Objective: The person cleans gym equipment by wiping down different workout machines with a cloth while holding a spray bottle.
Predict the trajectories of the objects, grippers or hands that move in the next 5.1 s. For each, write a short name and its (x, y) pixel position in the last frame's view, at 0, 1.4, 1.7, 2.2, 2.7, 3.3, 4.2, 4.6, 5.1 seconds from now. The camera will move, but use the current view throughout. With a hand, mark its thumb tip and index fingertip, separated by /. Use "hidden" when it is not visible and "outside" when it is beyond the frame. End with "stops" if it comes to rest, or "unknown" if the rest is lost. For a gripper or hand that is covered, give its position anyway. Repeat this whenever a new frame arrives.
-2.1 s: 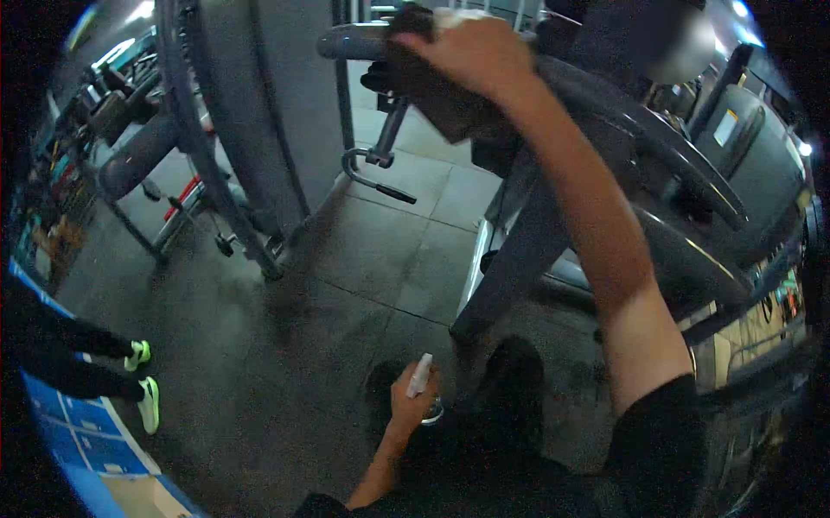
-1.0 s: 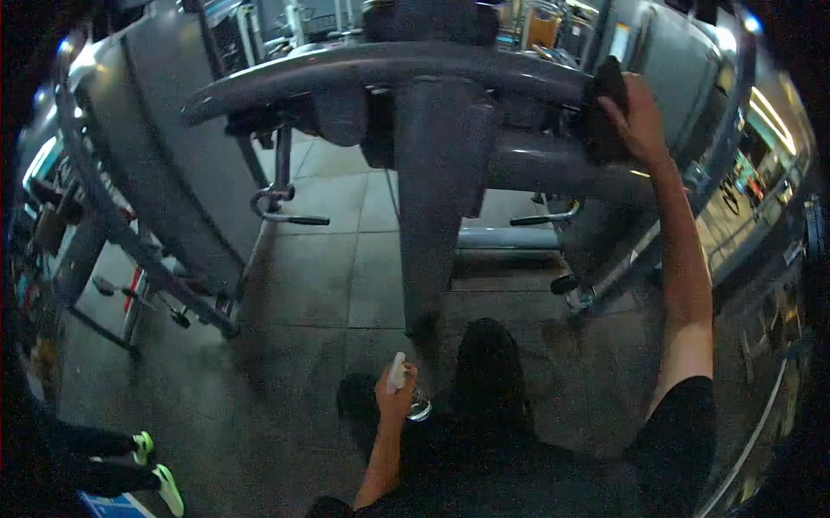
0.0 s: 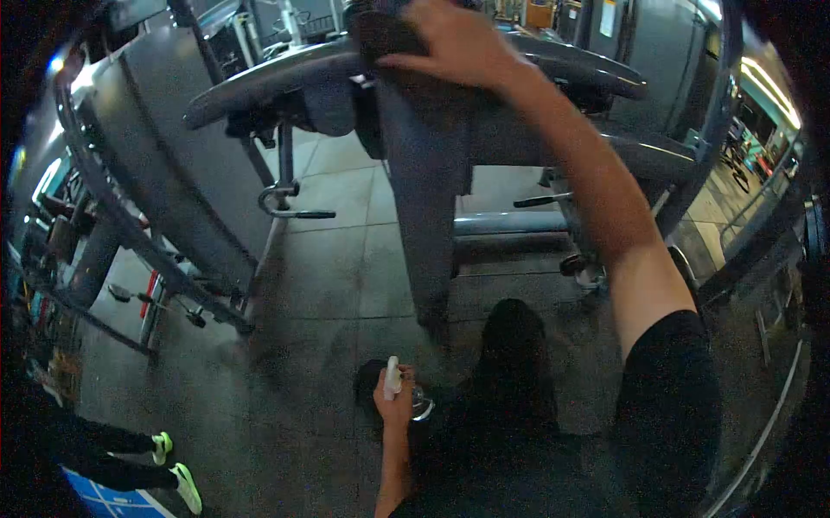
dark cleaning cloth: (409, 62) (202, 132) (342, 78) (565, 61) (251, 106) (587, 83) (506, 69) (592, 80) (283, 107)
clear spray bottle with white nozzle: (403, 388) (394, 403) (408, 396) (403, 375) (396, 381) (394, 372) (403, 371) (392, 380) (385, 376)
left hand: (407, 372)/(404, 368) (398, 387)/(392, 383) (414, 380)/(409, 377) (403, 359)/(402, 357) (386, 368)/(375, 361) (380, 356)/(366, 351) (392, 354)/(375, 350) (381, 364)/(368, 360) (378, 363)/(376, 364)
right hand: (392, 56)/(414, 21) (194, 146)/(195, 110) (340, 90)/(347, 40) (568, 57)/(586, 40) (222, 110)/(256, 82) (595, 89)/(609, 57) (508, 83)/(523, 28) (584, 74)/(604, 50) (254, 107)/(283, 72)

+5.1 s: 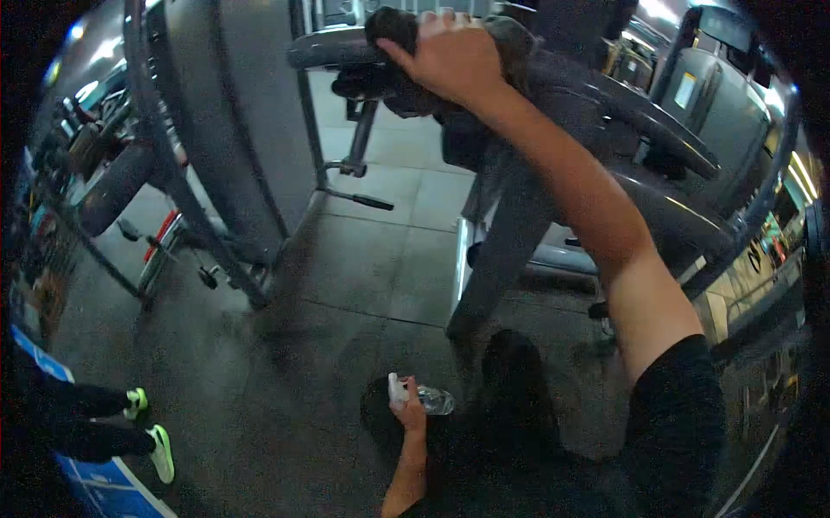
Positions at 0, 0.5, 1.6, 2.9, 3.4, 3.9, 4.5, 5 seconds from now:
dark cleaning cloth: (421, 65) (366, 71) (671, 158) (537, 202) (460, 310) (459, 311) (457, 311) (492, 227)
clear spray bottle with white nozzle: (415, 395) (417, 393) (497, 242) (411, 330) (391, 346) (388, 347) (384, 349) (400, 334)
left hand: (410, 380)/(406, 381) (414, 377)/(404, 371) (518, 228)/(503, 216) (423, 324)/(417, 308) (401, 333)/(392, 319) unknown
right hand: (389, 49)/(433, 27) (340, 80)/(377, 35) (681, 111)/(679, 110) (529, 151)/(537, 120) (467, 301)/(450, 298) unknown

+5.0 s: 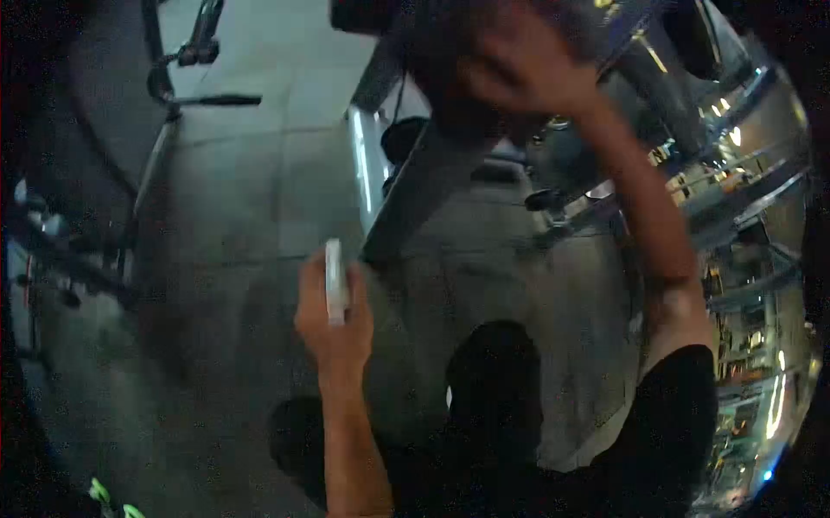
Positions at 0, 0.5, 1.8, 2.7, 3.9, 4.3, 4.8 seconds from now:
dark cleaning cloth: (473, 78) (396, 208) hidden (428, 211) (485, 158) (470, 180) (426, 215)
clear spray bottle with white nozzle: (337, 287) (344, 333) hidden (362, 336) (375, 325) (364, 331) (364, 336)
left hand: (352, 270)/(331, 252) (350, 298)/(322, 274) unknown
right hand: (471, 84)/(471, 39) (391, 225)/(379, 199) unknown

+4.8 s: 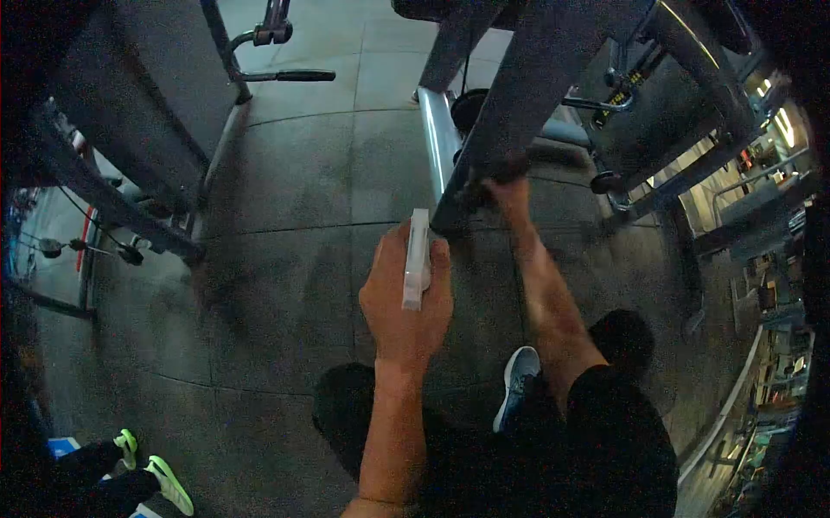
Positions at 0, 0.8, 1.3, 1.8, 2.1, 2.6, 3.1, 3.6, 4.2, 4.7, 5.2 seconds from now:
dark cleaning cloth: (490, 179) (483, 193) (610, 7) outside (498, 67) (443, 176) (472, 102) (456, 155) (444, 192) (425, 198) hidden
clear spray bottle with white nozzle: (418, 265) (426, 251) (448, 267) (447, 244) (449, 244) (453, 246) (438, 247) (517, 281) (499, 253) (490, 263) (481, 261)
left hand: (440, 241)/(416, 224) (452, 229)/(427, 214) (474, 251)/(453, 235) (462, 224)/(442, 206) (454, 226)/(428, 201) (464, 242)/(432, 202) (452, 236)/(433, 212) (521, 300)/(501, 245) (506, 265)/(484, 209) (500, 287)/(468, 227) (491, 248)/(477, 222)
right hand: (481, 175)/(500, 154) (476, 194)/(488, 182) outside outside (463, 73)/(453, 55) (438, 192)/(430, 183) (461, 128)/(458, 111) (507, 8)/outside (425, 202)/(431, 192) (407, 206)/(416, 198) (491, 68)/(496, 62)

